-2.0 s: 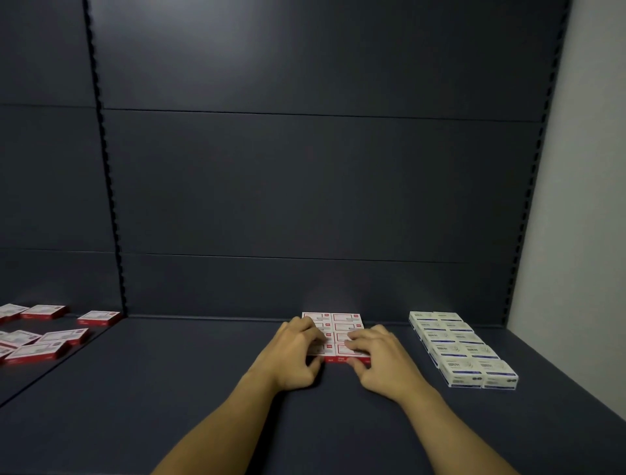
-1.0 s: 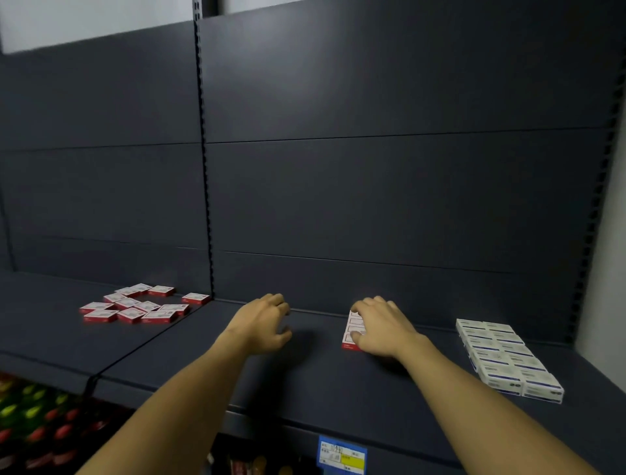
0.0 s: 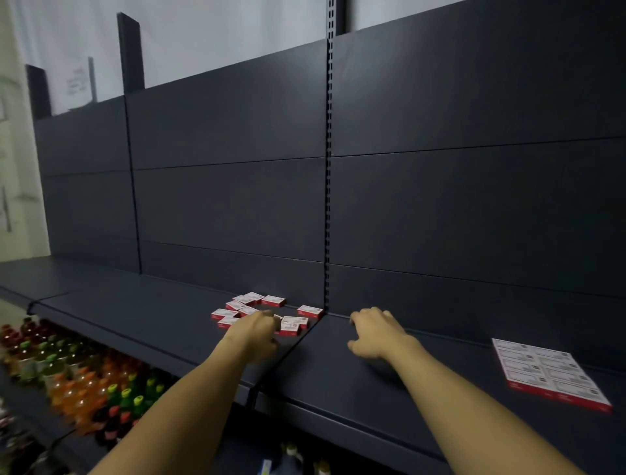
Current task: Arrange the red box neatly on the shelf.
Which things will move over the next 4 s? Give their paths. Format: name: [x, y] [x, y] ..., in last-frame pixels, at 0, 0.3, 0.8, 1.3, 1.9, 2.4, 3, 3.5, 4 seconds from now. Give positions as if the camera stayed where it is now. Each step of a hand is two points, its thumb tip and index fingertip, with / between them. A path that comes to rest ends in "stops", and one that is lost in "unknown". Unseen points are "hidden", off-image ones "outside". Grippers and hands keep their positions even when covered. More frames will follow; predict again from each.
small red and white box: [248, 310] [248, 310] [248, 310] [248, 310] [250, 303] [225, 289] [220, 287] [253, 287] [303, 302]
small red and white box: [274, 300] [274, 300] [274, 300] [274, 300] [274, 300] [270, 300] [272, 303] [301, 298] [359, 322]
left hand: [271, 340]/[272, 333] [241, 330]/[245, 326] [242, 316]/[244, 311] [244, 307]/[256, 299] [248, 310]/[254, 304] [226, 294]/[228, 290] [223, 293]/[225, 286] [257, 292]/[263, 281] [306, 309]/[311, 298]
right hand: [349, 339]/[355, 322] [320, 335]/[326, 318] [298, 317]/[305, 308] [294, 295]/[299, 285] [285, 291]/[285, 284] [265, 300]/[273, 295] [267, 305]/[272, 292] [294, 300]/[299, 290] [350, 326]/[360, 318]

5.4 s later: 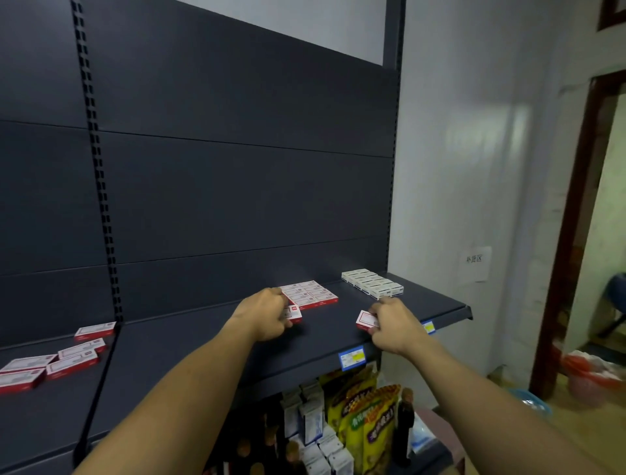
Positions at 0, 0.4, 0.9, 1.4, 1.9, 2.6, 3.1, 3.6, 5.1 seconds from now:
small red and white box: [292, 313] [305, 296] [301, 292] [303, 301] [307, 309] stops
small red and white box: [367, 320] [364, 302] [347, 288] [341, 292] [337, 298] stops
left hand: [291, 318]/[285, 306] [304, 300]/[297, 294] [299, 291]/[295, 285] [310, 302]/[305, 293] [319, 307]/[311, 297] [321, 306]/[314, 297] [321, 307]/[313, 297] [322, 307]/[314, 296] [174, 367]/[149, 358]
right hand: [372, 329]/[371, 317] [368, 308]/[368, 296] [352, 292]/[348, 283] [345, 297]/[337, 285] [341, 305]/[331, 290] [339, 307]/[329, 291] [336, 305]/[328, 295] [334, 305]/[325, 297] [235, 338]/[230, 317]

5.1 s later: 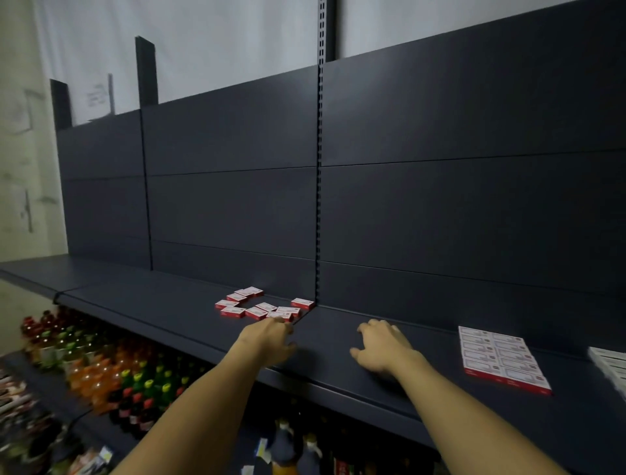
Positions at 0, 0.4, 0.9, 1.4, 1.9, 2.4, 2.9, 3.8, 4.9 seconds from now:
small red and white box: [237, 298] [237, 298] [237, 298] [237, 298] [237, 298] [240, 298] [242, 292] [220, 285] [282, 300]
small red and white box: [266, 307] [266, 307] [266, 307] [266, 307] [266, 307] [266, 307] [264, 306] [262, 299] [317, 309]
left hand: [296, 343]/[291, 329] [252, 334]/[252, 328] [223, 325]/[234, 315] [227, 304]/[231, 301] [228, 299]/[236, 290] [234, 296]/[243, 293] [235, 289]/[242, 285] [212, 286]/[219, 282] [275, 303]/[278, 297]
right hand: [350, 347]/[361, 328] [307, 337]/[321, 322] [278, 327]/[289, 317] [274, 301]/[281, 294] [273, 297]/[280, 288] [271, 303]/[281, 287] [263, 308]/[275, 294] [264, 300]/[266, 299] [312, 316]/[324, 303]

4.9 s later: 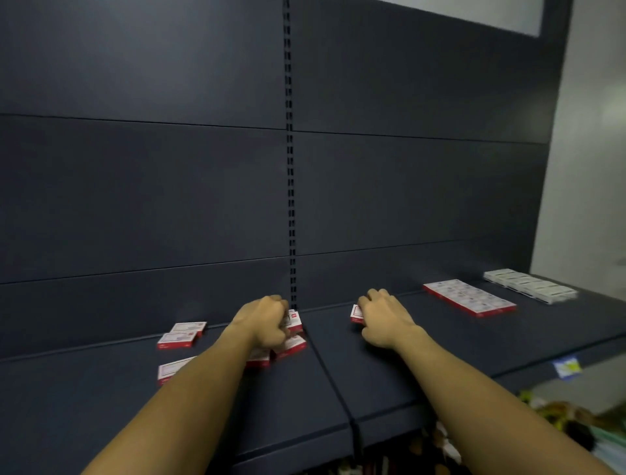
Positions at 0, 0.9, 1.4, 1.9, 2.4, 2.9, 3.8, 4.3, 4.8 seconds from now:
small red and white box: [292, 320] [485, 330] [537, 330] [502, 303] [466, 272] [444, 279] stops
small red and white box: [359, 313] [572, 337] [622, 344] [569, 313] [509, 285] [470, 280] [456, 278] stops
left hand: [284, 329]/[283, 319] [477, 334]/[470, 322] [530, 334]/[521, 326] [496, 307]/[488, 301] [463, 277]/[457, 268] [440, 283]/[434, 272] [443, 284]/[438, 275] stops
right hand: [364, 323]/[362, 303] [594, 351]/[581, 324] outside [588, 321]/[574, 302] [520, 290]/[511, 279] [478, 284]/[469, 271] [463, 283]/[455, 269] [459, 283]/[451, 273] [457, 280]/[448, 273]

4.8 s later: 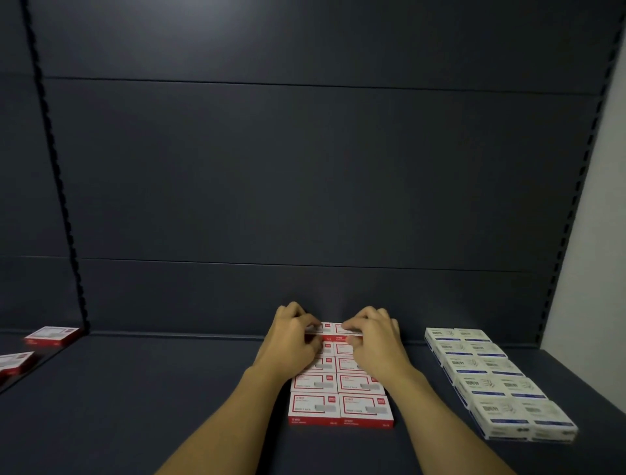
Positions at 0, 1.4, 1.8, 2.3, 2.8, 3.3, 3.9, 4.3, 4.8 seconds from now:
left hand: [322, 331]/[320, 316] outside outside outside outside outside outside outside outside
right hand: [349, 333]/[342, 318] [110, 413]/[158, 364] [13, 434]/[72, 387] outside outside outside outside outside outside

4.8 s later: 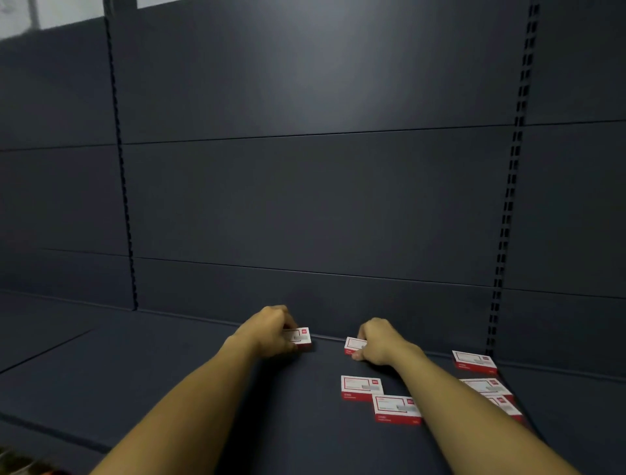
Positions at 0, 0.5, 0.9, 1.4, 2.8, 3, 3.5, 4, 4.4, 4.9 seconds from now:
small red and white box: [298, 337] [357, 327] [452, 346] outside outside outside outside outside outside outside
small red and white box: [356, 346] [412, 339] [529, 372] outside hidden outside outside outside outside outside
left hand: [298, 344]/[296, 328] [348, 329]/[351, 317] [445, 348]/[444, 336] [613, 408]/[603, 388] outside outside outside outside outside outside
right hand: [352, 356]/[361, 344] [408, 348]/[417, 330] [521, 377]/[539, 366] outside unknown

